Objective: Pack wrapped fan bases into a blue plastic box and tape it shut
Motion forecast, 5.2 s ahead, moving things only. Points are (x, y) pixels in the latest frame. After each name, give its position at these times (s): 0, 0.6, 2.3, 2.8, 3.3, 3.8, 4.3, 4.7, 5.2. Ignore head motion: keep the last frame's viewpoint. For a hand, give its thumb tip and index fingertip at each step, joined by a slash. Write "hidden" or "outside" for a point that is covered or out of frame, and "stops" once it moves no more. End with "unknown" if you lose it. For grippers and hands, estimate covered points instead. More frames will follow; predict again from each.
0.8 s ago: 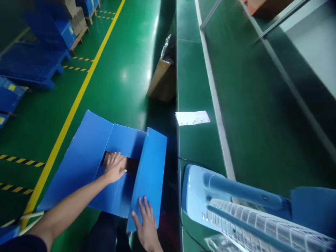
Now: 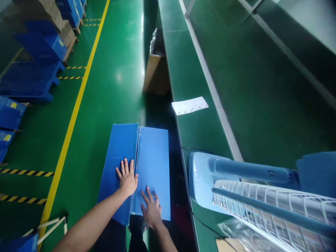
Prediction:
orange and blue tape dispenser: hidden hidden hidden outside (105, 176) (133, 152) (143, 160) (144, 154) (143, 140)
left hand: (135, 174)/(132, 161) (136, 177)/(137, 165) (139, 216)/(134, 196) outside (104, 177)/(106, 170) (137, 159)/(130, 153) (147, 167)/(137, 159) (148, 162)/(137, 152) (147, 146)/(142, 136)

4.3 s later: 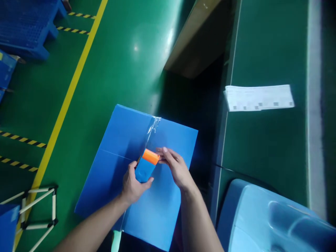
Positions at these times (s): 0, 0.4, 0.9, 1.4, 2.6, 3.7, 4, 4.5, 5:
orange and blue tape dispenser: (146, 166) (149, 158) (153, 138) (157, 130) (139, 193) (136, 190) (123, 225) outside outside
left hand: (150, 178)/(137, 163) (153, 173)/(140, 153) (158, 149)/(154, 133) (161, 140)/(157, 124) (141, 207)/(138, 183) (141, 202)/(136, 181) (128, 243)/(125, 214) outside outside
right hand: (161, 150)/(156, 154) (150, 136)/(153, 142) (160, 105)/(159, 106) (157, 110)/(157, 111) (143, 112)/(149, 118) (133, 152)/(141, 139) stops

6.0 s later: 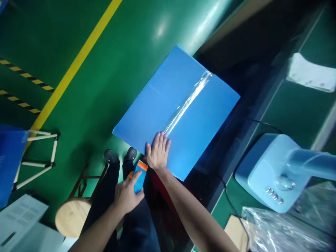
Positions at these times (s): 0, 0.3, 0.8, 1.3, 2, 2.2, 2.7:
orange and blue tape dispenser: (139, 176) (137, 188) (135, 170) (137, 169) (128, 164) (118, 168) (116, 190)
left hand: (139, 188)/(140, 171) (137, 204)/(138, 183) (146, 178)/(144, 165) (147, 172)/(145, 163) (138, 169)/(135, 158) (127, 174)/(125, 164) (119, 212)/(130, 203)
right hand: (148, 144)/(159, 133) (147, 145)/(158, 134) (148, 148)/(158, 136) (148, 156)/(151, 142) (144, 159)/(151, 142) (143, 158)/(151, 141) (129, 199)/(129, 182)

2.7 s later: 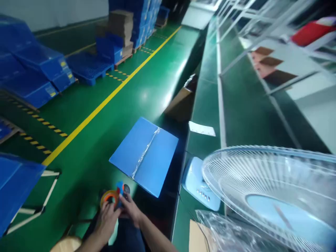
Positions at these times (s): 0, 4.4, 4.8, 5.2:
left hand: (114, 215)/(122, 210) (147, 101)/(146, 104) (153, 92)/(152, 95) (173, 95)/(171, 97)
right hand: (121, 194)/(122, 191) (157, 124)/(157, 125) (165, 120)/(163, 120) (196, 122)/(190, 126)

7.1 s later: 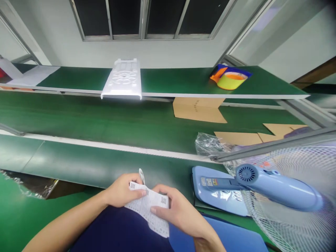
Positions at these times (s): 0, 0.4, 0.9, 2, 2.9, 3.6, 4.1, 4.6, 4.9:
white label sheet: (150, 209) (150, 214) (147, 217) (146, 208) (146, 195) (150, 192) (155, 194) (162, 189) (155, 179)
small white QR label: hidden hidden hidden hidden hidden (132, 165) (135, 167) (127, 161) (121, 159)
left hand: (146, 194)/(138, 191) (141, 195)/(137, 193) (136, 191)/(136, 191) (135, 182)/(135, 178) (136, 170)/(131, 163) (134, 170)/(132, 158) (137, 168)/(131, 164) (128, 158)/(123, 155) (123, 157)/(119, 153)
right hand: (151, 210)/(151, 201) (146, 201)/(143, 192) (139, 192)/(140, 199) (139, 180)/(138, 188) (139, 172)/(141, 174) (143, 168)/(146, 173) (145, 168)/(149, 172) (154, 163)/(157, 166) (153, 159)/(156, 161)

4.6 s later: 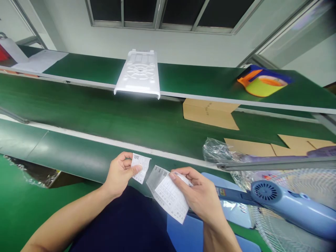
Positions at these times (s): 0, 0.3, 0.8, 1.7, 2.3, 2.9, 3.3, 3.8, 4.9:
white label sheet: (168, 194) (161, 182) (156, 168) (163, 161) stops
small white QR label: (140, 167) (132, 164) (151, 181) (124, 247) outside outside outside outside hidden
left hand: (142, 165)/(135, 159) (136, 162)/(129, 156) (156, 180)/(147, 170) (122, 234)/(125, 235) outside outside outside outside outside
right hand: (171, 172)/(172, 175) (169, 168)/(170, 169) (174, 182)/(169, 178) outside outside outside outside outside outside

